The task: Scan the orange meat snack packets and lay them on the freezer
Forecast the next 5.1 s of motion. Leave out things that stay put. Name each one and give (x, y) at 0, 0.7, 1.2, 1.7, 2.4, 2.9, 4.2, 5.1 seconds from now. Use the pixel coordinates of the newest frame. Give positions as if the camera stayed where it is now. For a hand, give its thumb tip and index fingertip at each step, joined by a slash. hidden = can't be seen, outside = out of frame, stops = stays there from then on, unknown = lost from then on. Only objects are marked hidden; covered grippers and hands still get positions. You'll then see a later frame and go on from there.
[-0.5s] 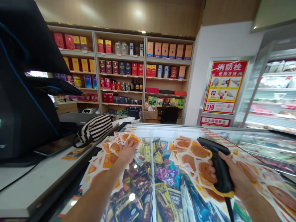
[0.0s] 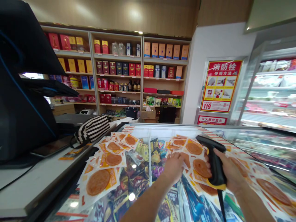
black and yellow barcode scanner: (214, 160) (184, 171) (185, 169) (200, 162) (213, 163) (209, 163) (176, 170) (198, 161)
orange meat snack packet: (184, 160) (144, 142) (141, 141) (128, 141) (123, 153) (123, 153) hidden hidden
orange meat snack packet: hidden hidden hidden hidden (172, 156) (166, 155) (124, 145) (126, 157)
left hand: (184, 167)/(188, 162) (142, 146)/(140, 147) (140, 146)/(139, 145) (125, 146)/(128, 143) (181, 169)/(181, 155) (165, 158)/(166, 158) (123, 146)/(124, 142) (129, 157)/(133, 159)
right hand: (210, 152)/(207, 154) (181, 158)/(178, 169) (182, 158)/(180, 167) (196, 154)/(195, 162) (208, 153)/(208, 158) (206, 153)/(205, 159) (173, 158)/(170, 164) (194, 152)/(192, 158)

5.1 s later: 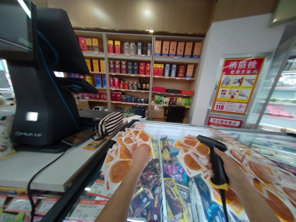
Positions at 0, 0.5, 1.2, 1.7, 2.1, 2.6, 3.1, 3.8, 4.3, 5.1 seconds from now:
black and yellow barcode scanner: (216, 160) (219, 161) (199, 171) (201, 167) (214, 162) (222, 161) (222, 161) (210, 164) (207, 165) (200, 170)
orange meat snack packet: (191, 162) (195, 163) (160, 141) (146, 139) (144, 146) stops
orange meat snack packet: hidden hidden hidden hidden (191, 154) (191, 154) (190, 153) (177, 155) (172, 154) (152, 137)
left hand: (144, 151)/(147, 153) (203, 178)/(192, 157) (155, 143)/(157, 141) (146, 140)/(148, 137) (139, 143)/(143, 140) (155, 144)/(157, 136) (190, 161)/(194, 155) (186, 168)/(179, 154) (173, 162)/(175, 158) (145, 141)/(146, 141)
right hand: (212, 151)/(210, 157) (215, 150)/(213, 158) (195, 157)/(191, 165) (198, 155)/(196, 165) (210, 152)/(209, 159) (217, 151)/(215, 156) (218, 149)/(218, 159) (207, 153)/(205, 159) (204, 153)/(201, 160) (196, 157)/(192, 164)

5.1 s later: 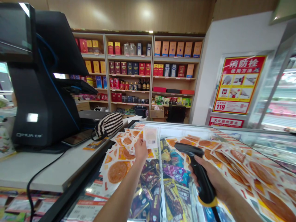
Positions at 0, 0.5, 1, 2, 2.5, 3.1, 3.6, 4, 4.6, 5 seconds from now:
black and yellow barcode scanner: (199, 171) (208, 164) (220, 161) (209, 166) (196, 173) (196, 173) (209, 165) (217, 162) (217, 162) (210, 166)
orange meat snack packet: (151, 138) (131, 132) (139, 144) (138, 143) (138, 143) (138, 143) hidden hidden hidden hidden
orange meat snack packet: (195, 159) (195, 159) (195, 159) (163, 143) (153, 138) (151, 136) (128, 136) (134, 142) stops
orange meat snack packet: hidden hidden hidden hidden hidden hidden (187, 154) (187, 154) (191, 153) (169, 140)
left hand: (145, 142)/(145, 141) (132, 138)/(137, 131) (140, 147)/(144, 148) unknown
right hand: (194, 157)/(191, 164) (204, 154)/(203, 160) (215, 151)/(213, 158) (205, 153)/(202, 160) (191, 159)/(189, 166) (191, 159)/(190, 168) (205, 153)/(203, 160) (211, 152)/(210, 157) (212, 151)/(211, 159) (205, 153)/(203, 160)

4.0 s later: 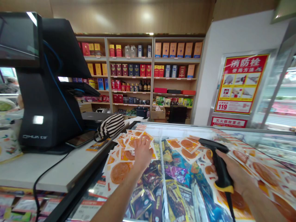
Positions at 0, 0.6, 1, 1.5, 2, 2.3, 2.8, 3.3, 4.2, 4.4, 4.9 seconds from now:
black and yellow barcode scanner: (219, 163) (219, 163) (212, 167) (202, 171) (206, 168) (208, 167) (216, 164) (216, 163) (194, 153) (192, 164) (191, 166)
orange meat snack packet: (189, 154) (193, 154) (170, 141) (156, 137) (141, 128) (136, 143) stops
orange meat snack packet: (174, 144) (174, 144) (174, 144) (174, 144) (174, 144) (174, 144) (174, 144) (173, 142) (167, 147) (160, 142) (160, 141)
left hand: (148, 149)/(151, 141) (191, 161)/(189, 158) (162, 147)/(165, 147) (154, 144)/(155, 141) (135, 136)/(137, 131) (130, 142)/(133, 136) (158, 144)/(160, 136) (172, 148)/(173, 149) (155, 140)/(156, 140) (149, 141)/(151, 142) (150, 136)/(152, 136)
right hand: (213, 153)/(212, 158) (214, 151)/(213, 160) (206, 154)/(204, 161) (198, 158)/(196, 167) (201, 157)/(199, 163) (203, 156)/(201, 162) (211, 153)/(208, 159) (212, 152)/(210, 158) (191, 143)/(190, 152) (189, 151)/(187, 162) (186, 154)/(185, 165)

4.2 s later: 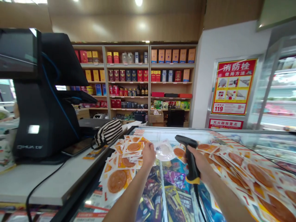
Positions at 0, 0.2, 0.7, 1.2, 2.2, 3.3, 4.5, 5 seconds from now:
black and yellow barcode scanner: (191, 157) (188, 169) (187, 171) (188, 169) (150, 154) (133, 156) (132, 158) (129, 160)
orange meat snack packet: (165, 152) (157, 148) (157, 146) (135, 135) (125, 148) stops
orange meat snack packet: hidden hidden hidden hidden (172, 156) (174, 154) (178, 147) (178, 148)
left hand: (152, 145)/(154, 146) (147, 146)/(149, 147) (148, 142)/(149, 142) (130, 137)/(132, 136) (147, 149)/(156, 151) (137, 149)/(138, 157) (136, 150)/(137, 157) (134, 153)/(134, 161)
right hand: (187, 148)/(187, 156) (185, 155)/(183, 167) (182, 159)/(182, 170) (183, 157)/(183, 169) (152, 152)/(150, 151) (175, 159)/(174, 157) (185, 148)/(185, 149) (186, 150)/(186, 150)

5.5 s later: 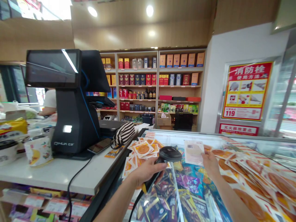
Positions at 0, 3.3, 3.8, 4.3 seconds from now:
black and yellow barcode scanner: (161, 165) (149, 165) (146, 166) (141, 161)
orange meat snack packet: hidden (194, 156) (187, 153) (188, 153)
left hand: (166, 165)/(163, 170) (154, 157)/(153, 166) (152, 157)/(152, 166) (148, 152)/(146, 161)

